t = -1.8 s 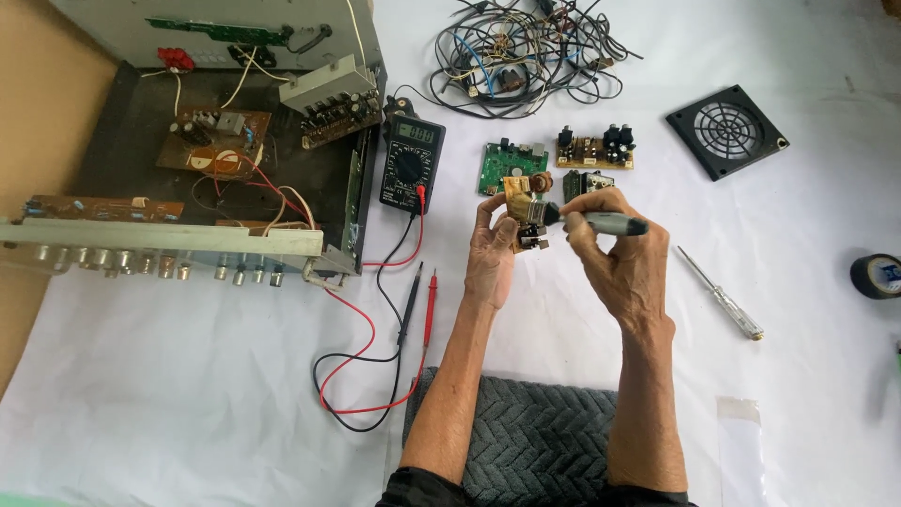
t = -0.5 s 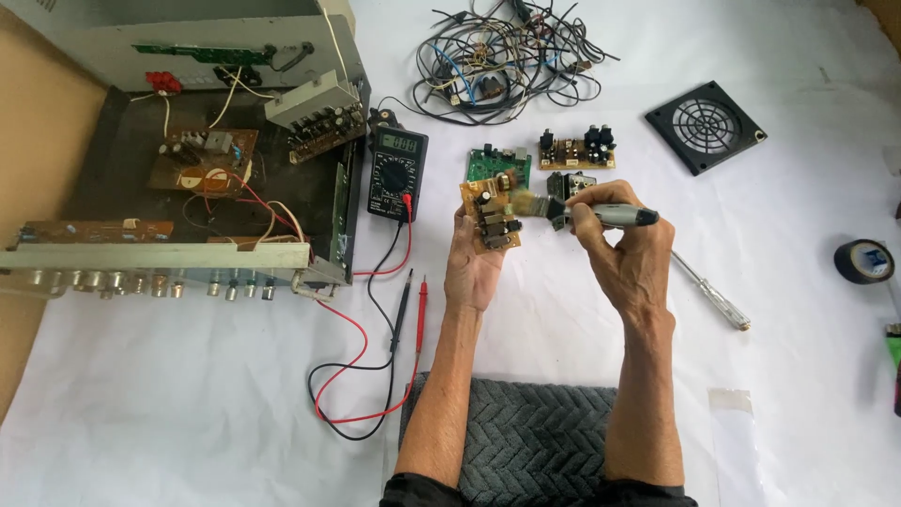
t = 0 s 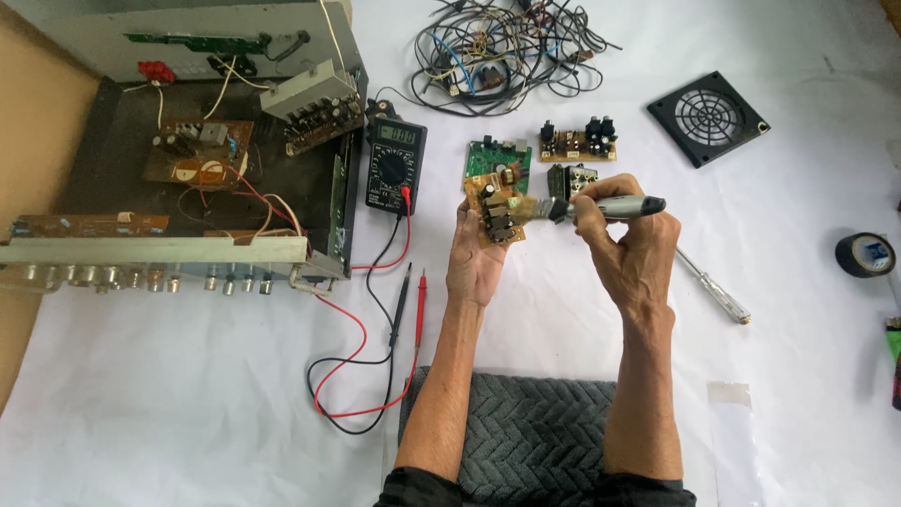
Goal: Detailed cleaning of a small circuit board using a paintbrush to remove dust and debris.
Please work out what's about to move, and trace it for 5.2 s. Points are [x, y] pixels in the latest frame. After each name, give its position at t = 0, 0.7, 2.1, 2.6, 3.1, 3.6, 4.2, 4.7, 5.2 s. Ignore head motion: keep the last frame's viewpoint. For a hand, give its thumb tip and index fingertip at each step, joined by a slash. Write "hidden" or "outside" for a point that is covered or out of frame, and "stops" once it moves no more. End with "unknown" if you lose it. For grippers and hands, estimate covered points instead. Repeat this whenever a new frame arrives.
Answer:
paintbrush with grey handle: [584, 208] [566, 218] [587, 203] [570, 201] [548, 210] [581, 195] [592, 192] [569, 201] [558, 203]
left hand: [469, 211]/[474, 197] [490, 215]/[483, 193] [506, 218]/[490, 188] [521, 222]/[497, 195] [519, 225]/[493, 196] [506, 214]/[480, 191] [500, 215]/[472, 193] [506, 216]/[477, 193] [494, 212]/[482, 190]
right hand: [580, 202]/[580, 208] [560, 215]/[556, 214] [592, 191]/[587, 195] [568, 200]/[566, 195] [546, 219]/[542, 212] [581, 187]/[585, 190] [591, 180]/[593, 183] [567, 188]/[569, 194] [547, 207]/[549, 200]

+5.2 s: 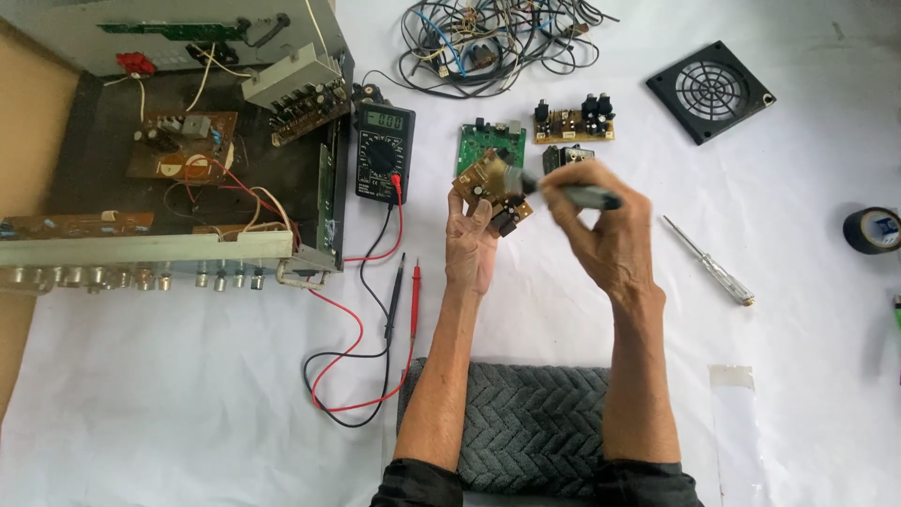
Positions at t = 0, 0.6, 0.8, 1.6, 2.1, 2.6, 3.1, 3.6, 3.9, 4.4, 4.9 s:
small brown circuit board with green underside: [491, 194] [496, 197] [494, 197] [506, 195] [502, 188] [498, 198] [496, 198] [504, 197] [513, 199] [502, 210] [504, 206]
paintbrush with grey handle: [552, 187] [543, 198] [549, 186] [576, 174] [539, 195] [562, 185] [573, 176] [575, 171] [575, 168] [531, 185] [606, 141]
left hand: [488, 198]/[475, 176] [496, 200]/[483, 177] [490, 199]/[479, 177] [527, 214]/[493, 183] [525, 209]/[495, 182] [520, 210]/[494, 178] [512, 206]/[488, 178] [502, 202]/[475, 185] [510, 203]/[485, 181] [504, 204]/[485, 185] [496, 202]/[483, 188]
right hand: [540, 192]/[542, 185] [535, 205]/[529, 195] [545, 191]/[537, 182] [575, 168]/[577, 166] [534, 191]/[532, 188] [555, 180]/[557, 178] [568, 175]/[568, 173] [571, 170]/[573, 166] [574, 164]/[573, 161] [529, 192]/[525, 178] [647, 154]/[632, 140]

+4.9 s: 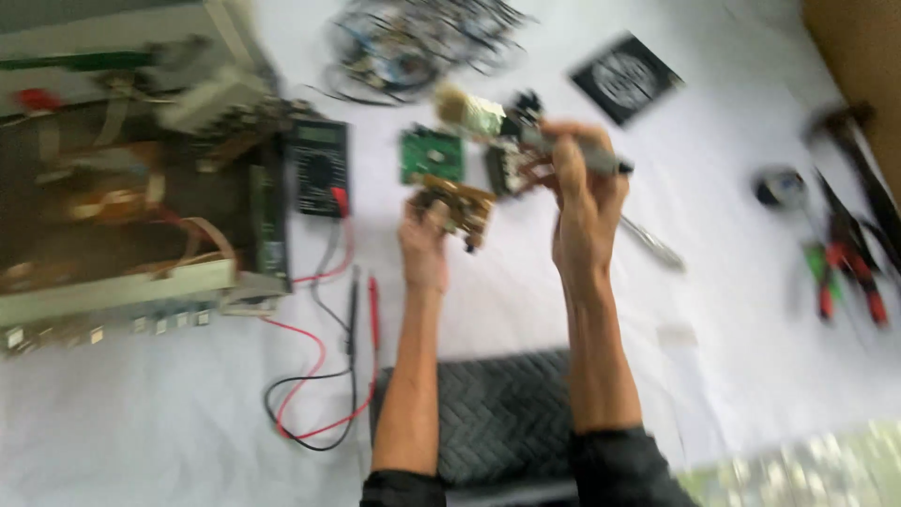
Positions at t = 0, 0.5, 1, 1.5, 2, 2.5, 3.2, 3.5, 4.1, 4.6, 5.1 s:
small brown circuit board with green underside: [453, 208] [466, 215] [466, 214] [470, 216] [463, 200] [463, 194] [457, 206] [453, 209] [466, 213] [476, 203] [476, 176]
paintbrush with grey handle: [532, 135] [539, 135] [544, 136] [550, 136] [546, 152] [521, 159] [510, 167] [485, 183] [475, 178] [502, 174] [524, 154]
left hand: [445, 206]/[431, 192] [456, 209]/[440, 192] [455, 213]/[443, 193] [465, 208]/[449, 189] [461, 206]/[434, 190] [467, 209]/[434, 192] [450, 204]/[430, 190] [447, 204]/[426, 187] [477, 223]/[449, 191] [461, 220]/[442, 181] [462, 219]/[456, 188]
right hand: [570, 144]/[556, 132] outside outside [591, 121]/[569, 127] [535, 141]/[542, 148] [506, 149]/[516, 151] [498, 153]/[506, 158] [476, 185]/[478, 177] [467, 183]/[457, 176] [487, 173]/[485, 170] [505, 146]/[502, 151]

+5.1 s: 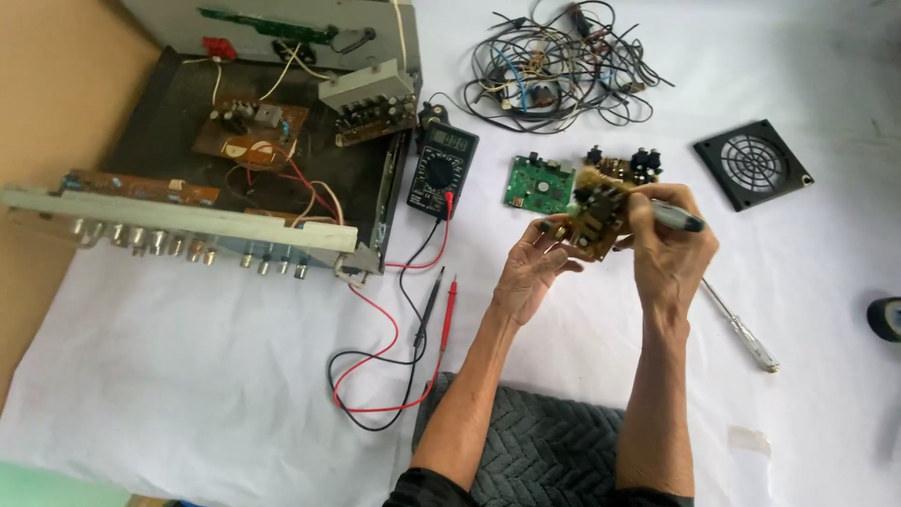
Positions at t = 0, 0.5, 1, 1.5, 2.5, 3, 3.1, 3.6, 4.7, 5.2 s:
small brown circuit board with green underside: [594, 215] [567, 227] [555, 226] [549, 224] [543, 222] [549, 220] [548, 221] [550, 220] [541, 215] [526, 218]
paintbrush with grey handle: [655, 208] [624, 212] [654, 208] [632, 214] [592, 237] [608, 234] [600, 234] [623, 217] [588, 219] [641, 219]
left hand: [565, 252]/[565, 221] [558, 249]/[555, 222] [570, 245]/[548, 213] [566, 240]/[541, 213] [560, 239]/[539, 211] [559, 240]/[540, 212] [560, 240]/[541, 211] [563, 240]/[541, 211] [557, 238]/[523, 213] [527, 224]/[514, 209]
right hand: [638, 196]/[632, 200] [609, 212]/[605, 210] [653, 191]/[649, 198] [628, 199]/[620, 208] [582, 241]/[578, 233] [601, 240]/[594, 235] [596, 242]/[589, 236] [611, 213]/[610, 213] [574, 215]/[573, 219] [635, 202]/[633, 211]

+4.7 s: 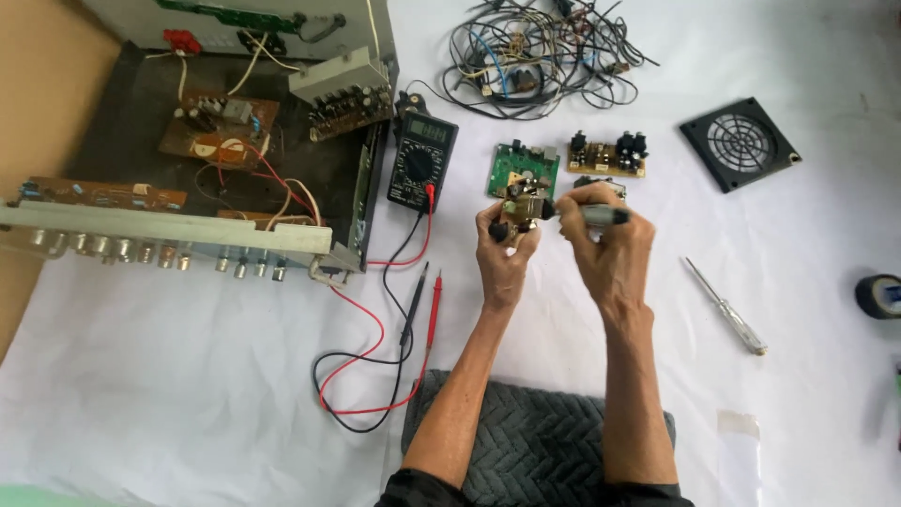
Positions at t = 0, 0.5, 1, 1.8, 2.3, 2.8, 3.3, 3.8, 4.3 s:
small brown circuit board with green underside: [520, 207] [504, 211] [501, 209] [532, 214] [524, 212] [558, 229] [551, 228] [541, 220] [546, 212]
paintbrush with grey handle: [565, 211] [618, 210] [578, 231] [627, 201] [627, 202] [620, 201] [619, 202] [603, 205] [586, 206]
left hand: [536, 230]/[501, 205] [506, 217]/[492, 202] [505, 217]/[488, 200] [540, 231]/[521, 206] [529, 228]/[510, 201] [550, 252]/[533, 208] [534, 236]/[525, 205] [530, 236]/[516, 200] [560, 238]/[531, 213]
right hand: [550, 207]/[550, 212] [611, 193]/[609, 202] [568, 222]/[570, 230] [619, 190]/[619, 195] [623, 193]/[622, 196] [598, 190]/[594, 193] [605, 192]/[604, 193] [581, 203]/[584, 201] [563, 207]/[566, 203]

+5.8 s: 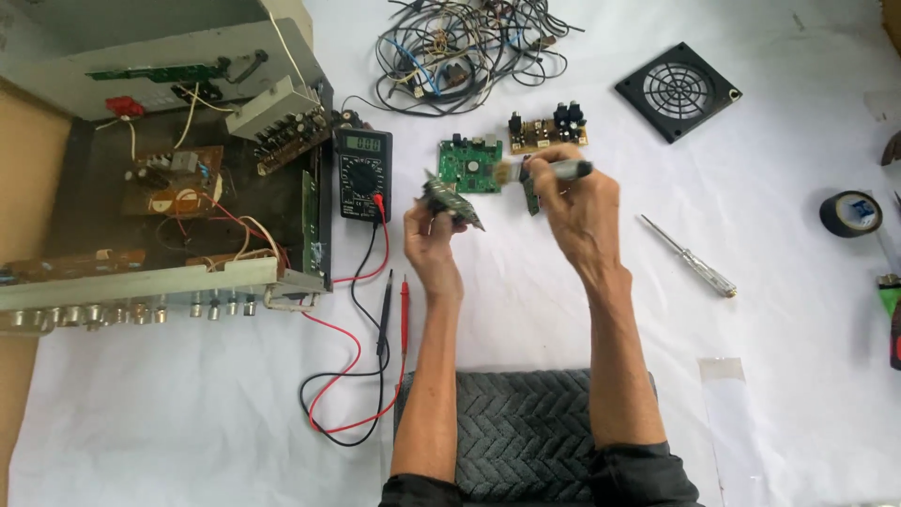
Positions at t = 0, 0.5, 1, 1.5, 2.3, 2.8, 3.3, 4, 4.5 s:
small brown circuit board with green underside: [450, 201] [416, 202] [419, 203] [422, 200] [454, 207] [460, 206] [482, 213] [498, 219] [505, 224]
paintbrush with grey handle: [542, 170] [524, 182] [494, 211] [520, 201] [555, 174] [552, 181] [523, 184] [517, 178] [522, 171]
left hand: [446, 209]/[436, 205] [406, 223]/[395, 202] [404, 216]/[395, 189] [403, 217]/[400, 186] [439, 213]/[439, 192] [445, 214]/[445, 198] [461, 213]/[460, 204] [479, 214]/[472, 194] [499, 227]/[493, 211]
right hand: [535, 157]/[530, 164] [512, 184]/[505, 181] [495, 203]/[492, 202] [505, 211]/[499, 207] [544, 169]/[541, 167] [544, 182]/[535, 184] [519, 178]/[511, 169] [513, 195]/[506, 181] [520, 177]/[517, 171]

